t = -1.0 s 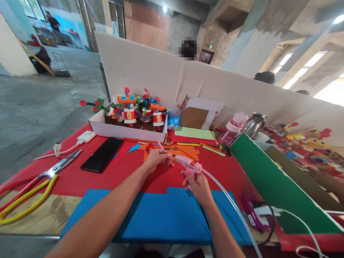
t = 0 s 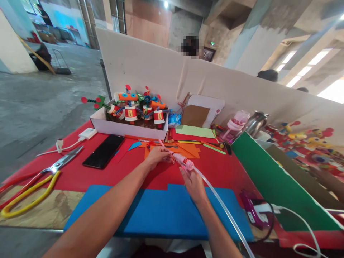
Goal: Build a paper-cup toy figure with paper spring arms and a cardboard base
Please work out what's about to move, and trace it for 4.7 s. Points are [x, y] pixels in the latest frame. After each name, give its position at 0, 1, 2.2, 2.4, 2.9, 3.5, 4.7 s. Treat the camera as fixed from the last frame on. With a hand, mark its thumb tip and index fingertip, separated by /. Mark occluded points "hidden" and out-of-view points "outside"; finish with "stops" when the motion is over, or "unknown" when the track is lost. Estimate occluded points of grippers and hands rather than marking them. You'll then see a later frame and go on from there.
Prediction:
pink hot glue gun: [184, 163] [183, 162] [190, 161] [191, 160] [214, 157] [215, 161] [215, 161]

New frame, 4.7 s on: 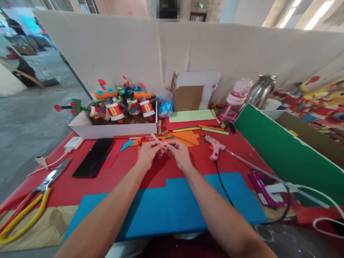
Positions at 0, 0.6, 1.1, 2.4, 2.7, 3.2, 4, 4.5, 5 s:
left hand: [168, 142]/[165, 145] [163, 141]/[163, 141] [162, 143]/[163, 143] [165, 147]/[167, 149] [162, 146]/[168, 145] [163, 146]/[170, 143] [168, 148]/[173, 146] [163, 145]/[170, 143] [167, 143]/[167, 144]
right hand: [166, 144]/[166, 143] [165, 144]/[167, 145] [165, 144]/[168, 146] [169, 142]/[173, 144] [168, 143]/[171, 144] [169, 141]/[171, 144] [172, 139]/[171, 147] [169, 144]/[168, 145] [167, 143]/[169, 143]

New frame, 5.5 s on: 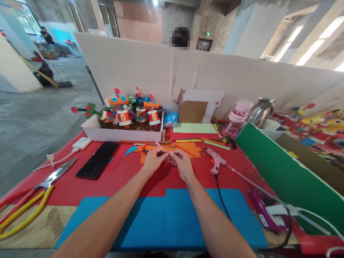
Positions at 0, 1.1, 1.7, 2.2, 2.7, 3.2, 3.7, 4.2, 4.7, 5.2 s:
scissors with red and yellow handles: [44, 186] [44, 186] [114, 164] [156, 151] [163, 160] stops
small folded paper spring: [169, 153] [177, 152] [176, 152] [187, 148] [185, 148] [184, 148] stops
left hand: [169, 153]/[167, 155] [70, 168]/[70, 169] unknown
right hand: [169, 152]/[170, 153] [175, 151]/[175, 150] [176, 150]/[176, 150] [185, 146]/[188, 147] [183, 145]/[186, 147] [182, 146]/[185, 147] stops

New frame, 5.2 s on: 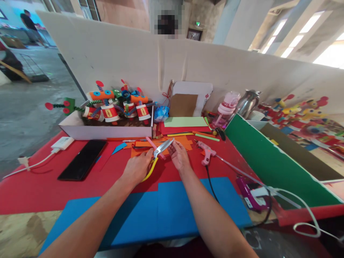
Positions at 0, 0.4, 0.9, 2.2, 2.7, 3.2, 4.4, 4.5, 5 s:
scissors with red and yellow handles: [155, 154] [156, 154] [155, 154] [152, 154] [152, 154] [152, 154] [152, 152] [148, 150] [32, 182]
left hand: [150, 160]/[152, 149] [150, 160]/[153, 150] [150, 160]/[153, 150] [145, 160]/[150, 152] [146, 160]/[150, 152] [147, 160]/[149, 154] [145, 158]/[149, 151] [143, 156]/[147, 147] [28, 193]/[34, 182]

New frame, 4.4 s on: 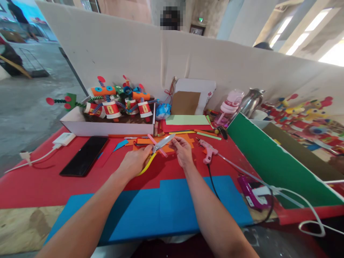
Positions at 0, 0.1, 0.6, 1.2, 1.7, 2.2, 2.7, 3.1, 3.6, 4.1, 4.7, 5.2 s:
scissors with red and yellow handles: [154, 150] [150, 147] [35, 177] [14, 196] stops
small folded paper spring: [174, 140] [173, 139] [175, 144] [181, 142] [184, 142] [165, 146] [163, 145] [163, 144] [163, 143] [162, 145] [162, 149] [162, 148]
left hand: [147, 155]/[150, 148] [145, 153]/[149, 145] [32, 188]/[37, 177] [65, 174]/[77, 166] [160, 148]/[168, 148] [164, 149]/[165, 147] [159, 147]/[164, 146] [159, 145]/[163, 145] [159, 143]/[160, 142] [159, 144]/[161, 139] [163, 150]/[163, 148] [163, 149]/[163, 147]
right hand: [173, 139]/[174, 138] [173, 139]/[174, 137] [179, 135]/[176, 137] [196, 136]/[186, 133] [200, 135]/[187, 132] [177, 135]/[161, 137] [164, 145]/[163, 143] [166, 143]/[165, 141] [167, 142]/[165, 140] [167, 144]/[164, 143] [165, 147]/[162, 149] [165, 146]/[162, 149]

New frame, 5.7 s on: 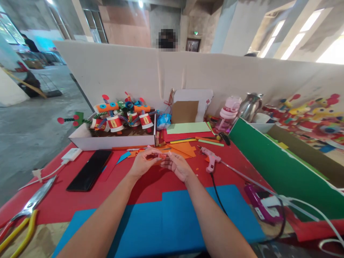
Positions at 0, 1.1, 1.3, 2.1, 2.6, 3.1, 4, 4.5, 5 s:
small folded paper spring: [163, 156] [163, 157] [163, 157] [179, 151] [177, 153] [176, 153] [182, 147] hidden hidden
brown cardboard sheet: [184, 112] [184, 112] [184, 112] [184, 112] [184, 112] [187, 112] [127, 193] [157, 199] [161, 195]
left hand: [161, 157]/[161, 155] [161, 157]/[163, 156] [161, 157]/[163, 157] [159, 148]/[161, 148] [160, 116]/[163, 116] [179, 107]/[181, 101] [114, 177]/[119, 172] [146, 174]/[150, 172] [146, 235]/[153, 202]
right hand: [168, 151]/[163, 155] [164, 156]/[163, 157] [164, 156]/[162, 157] [177, 148]/[173, 156] [175, 147]/[170, 156] [173, 148]/[171, 158] [182, 144]/[178, 152] [149, 237]/[143, 210] [158, 227]/[162, 188]

